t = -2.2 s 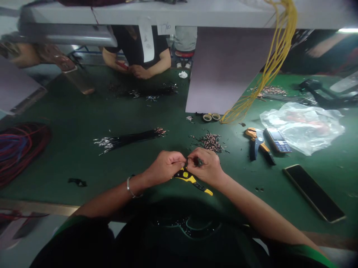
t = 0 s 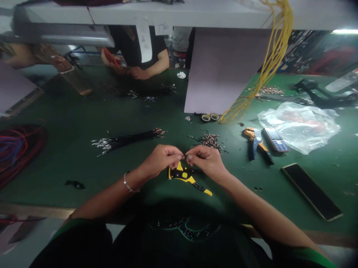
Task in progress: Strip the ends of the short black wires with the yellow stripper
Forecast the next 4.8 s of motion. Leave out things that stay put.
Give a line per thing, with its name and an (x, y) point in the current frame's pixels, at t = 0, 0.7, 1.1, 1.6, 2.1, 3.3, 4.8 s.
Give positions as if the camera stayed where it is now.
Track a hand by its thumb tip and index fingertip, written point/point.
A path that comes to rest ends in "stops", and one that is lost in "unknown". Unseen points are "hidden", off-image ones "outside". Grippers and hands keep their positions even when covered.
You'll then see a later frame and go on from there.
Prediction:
short black wire: (185, 156) (184, 155) (184, 153) (180, 150) (179, 153) (183, 162) (166, 139)
left hand: (183, 158)/(183, 160) (181, 157)/(183, 159) (181, 152)/(181, 148) (178, 145)/(180, 145) (179, 149)/(182, 149) (184, 158)/(183, 158) (171, 141)/(173, 140)
right hand: (188, 158)/(187, 158) (187, 157)/(186, 158) (186, 155)/(187, 156) (181, 153)/(183, 154) (181, 159)/(180, 160) (184, 164)/(184, 171) (197, 181)/(190, 170)

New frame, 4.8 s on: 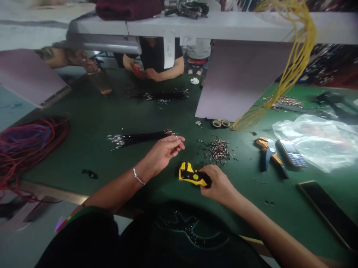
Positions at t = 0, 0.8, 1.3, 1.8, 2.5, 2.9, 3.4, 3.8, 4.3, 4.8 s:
yellow and black wire stripper: (198, 178) (212, 169) (210, 171) (209, 171) (207, 170) (207, 170) (208, 169) stops
short black wire: (178, 139) (181, 141) (183, 143) (187, 146) (188, 149) (186, 149) (187, 147) (188, 153) (191, 156) (193, 160)
left hand: (183, 141)/(184, 141) (185, 142)/(185, 141) (187, 146)/(187, 145) (188, 147)/(189, 145) (189, 148)/(189, 147) (188, 148)/(189, 148) (188, 148)/(188, 145) (192, 153)/(191, 152) (193, 156)/(193, 154) (195, 160)/(194, 160)
right hand: (205, 184)/(198, 172) (213, 185)/(205, 169) (210, 187)/(202, 171) (211, 188)/(200, 171) (205, 187)/(197, 171) (204, 186)/(197, 171) (206, 184)/(198, 167) (206, 182)/(199, 166) (206, 182)/(199, 166) (206, 186)/(200, 168)

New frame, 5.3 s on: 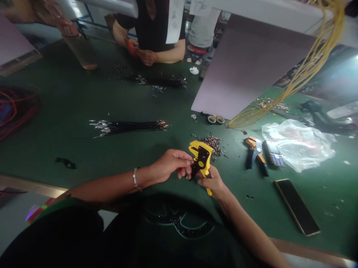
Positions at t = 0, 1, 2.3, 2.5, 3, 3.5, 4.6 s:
left hand: (192, 163)/(193, 163) (194, 160)/(193, 162) (190, 156)/(190, 157) (190, 159)/(191, 159) (190, 158)/(190, 157) (189, 158)/(191, 158) (187, 163)/(191, 170)
right hand: (197, 182)/(193, 168) (198, 178)/(194, 164) (200, 182)/(197, 170) (195, 182)/(192, 171) (194, 180)/(191, 168) (194, 179)/(191, 168) (193, 180)/(191, 175)

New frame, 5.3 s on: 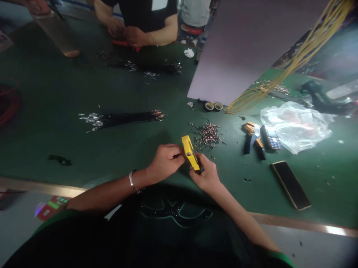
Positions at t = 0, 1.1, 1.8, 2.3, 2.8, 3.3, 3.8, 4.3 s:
yellow and black wire stripper: (192, 159) (194, 161) (194, 161) (201, 155) (199, 156) (195, 157) (196, 157) (199, 157)
short black wire: (181, 155) (178, 153) (177, 155) (186, 151) (193, 153) (189, 152) stops
left hand: (182, 154)/(185, 162) (195, 162)/(192, 159) (191, 161)/(192, 158) (190, 155)/(191, 152) (193, 155)/(196, 156) (192, 154)/(190, 154) stops

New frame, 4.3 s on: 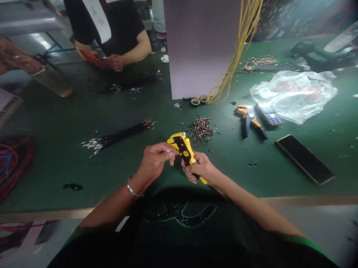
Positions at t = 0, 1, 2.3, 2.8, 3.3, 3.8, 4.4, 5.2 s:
yellow and black wire stripper: (187, 155) (189, 155) (191, 152) (191, 160) (191, 164) stops
short black wire: (174, 153) (175, 153) (167, 148) (174, 154) (183, 159) (182, 153) (181, 155) (181, 157)
left hand: (177, 154)/(174, 153) (176, 155)/(173, 154) (165, 149)/(164, 148) (173, 155)/(172, 155) (180, 160)/(181, 159) (181, 156)/(184, 155) (182, 157)/(183, 158) (180, 160)/(177, 166)
right hand: (186, 171)/(185, 163) (187, 173)/(184, 165) (194, 161)/(194, 151) (191, 157)/(185, 149) (189, 161)/(182, 165) (187, 154)/(184, 160) (185, 155)/(179, 156) (185, 157)/(183, 162)

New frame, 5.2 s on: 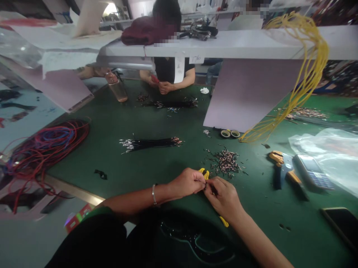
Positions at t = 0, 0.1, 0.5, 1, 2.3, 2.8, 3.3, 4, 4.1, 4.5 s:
yellow and black wire stripper: (209, 193) (209, 193) (209, 193) (209, 193) (212, 192) (212, 192) (227, 181) (233, 174) (230, 175) (219, 175)
short black wire: (205, 183) (205, 183) (205, 183) (205, 184) (196, 169) (197, 163) (199, 161) (206, 168) (207, 168) (209, 169)
left hand: (203, 186)/(200, 191) (203, 187)/(201, 191) (201, 187)/(203, 190) (201, 188)/(204, 191) (201, 171)/(200, 175) (196, 166)/(199, 166) (199, 163)/(201, 163) (207, 168)/(206, 170) (208, 168)/(207, 170) (210, 169)/(210, 172)
right hand: (209, 184)/(206, 189) (209, 184)/(206, 189) (209, 184)/(206, 188) (210, 184)/(207, 188) (212, 190)/(218, 188) (217, 202)/(217, 190) (236, 186)/(222, 179) (245, 199)/(222, 172) (243, 200)/(220, 172) (224, 195)/(213, 177)

